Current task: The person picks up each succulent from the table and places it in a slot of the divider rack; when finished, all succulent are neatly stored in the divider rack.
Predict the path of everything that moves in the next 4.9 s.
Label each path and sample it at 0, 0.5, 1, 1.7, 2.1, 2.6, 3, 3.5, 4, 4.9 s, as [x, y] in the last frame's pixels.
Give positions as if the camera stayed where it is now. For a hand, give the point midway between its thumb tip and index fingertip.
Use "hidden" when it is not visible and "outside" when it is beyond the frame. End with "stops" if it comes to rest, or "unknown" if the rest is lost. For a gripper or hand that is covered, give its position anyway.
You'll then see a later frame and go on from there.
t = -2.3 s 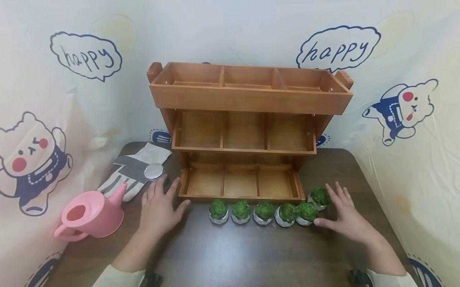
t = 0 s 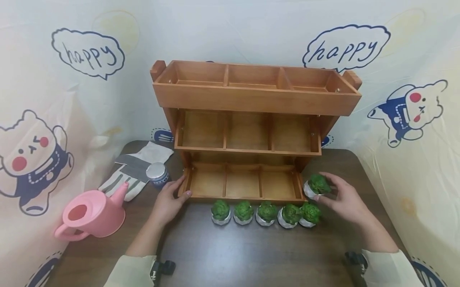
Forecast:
green succulent in white pot: [317, 187] [302, 184] [287, 185] [274, 187] stops
right hand: [311, 186] [296, 183] [281, 184] [267, 186] [267, 187] [269, 188] [275, 188] [285, 190] [298, 195] [302, 212]

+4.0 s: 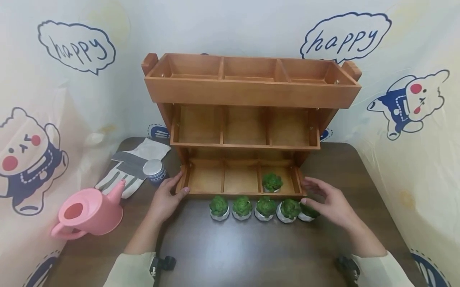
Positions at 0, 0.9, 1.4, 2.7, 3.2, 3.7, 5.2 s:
green succulent in white pot: [308, 212] [308, 212] [309, 207] [306, 193] [294, 190] [282, 190] [241, 182]
right hand: [297, 190] [300, 207] [301, 206] [298, 192] [285, 188] [274, 187] [232, 178]

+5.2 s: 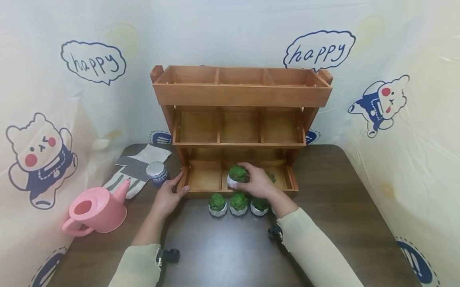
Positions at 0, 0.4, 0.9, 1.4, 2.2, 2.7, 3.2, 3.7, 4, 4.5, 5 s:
right hand: [229, 175] [223, 179] [223, 180] [225, 180] [241, 179] [254, 180] [266, 183] [274, 194] [275, 198] [275, 206] [275, 207]

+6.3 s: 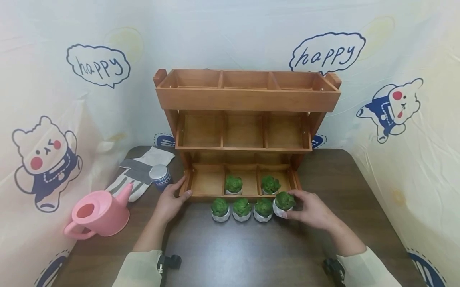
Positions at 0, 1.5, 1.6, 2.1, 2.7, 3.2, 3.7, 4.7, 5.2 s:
green succulent in white pot: [283, 204] [249, 189] [246, 189] [231, 187] [219, 184] [209, 183] [198, 183] stops
right hand: [278, 206] [241, 190] [238, 189] [224, 186] [212, 185] [201, 184] [191, 184] stops

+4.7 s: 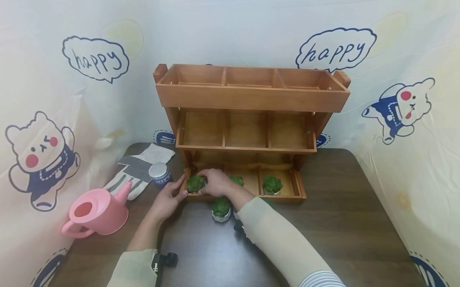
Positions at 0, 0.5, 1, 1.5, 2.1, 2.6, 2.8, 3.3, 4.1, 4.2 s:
right hand: [190, 185] [192, 183] [199, 179] [206, 179] [217, 181] [229, 186] [235, 189] [247, 195] [260, 204] [260, 205]

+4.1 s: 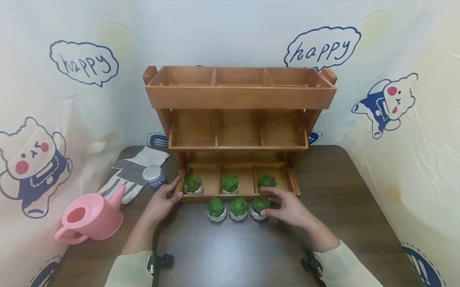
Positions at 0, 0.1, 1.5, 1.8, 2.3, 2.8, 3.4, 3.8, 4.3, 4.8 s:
green succulent in white pot: [259, 208] [260, 208] [263, 205] [267, 191] [273, 170] [279, 153] [281, 133] [276, 134] stops
right hand: [254, 202] [254, 203] [255, 203] [260, 191] [268, 168] [273, 151] [275, 130] [269, 131] stops

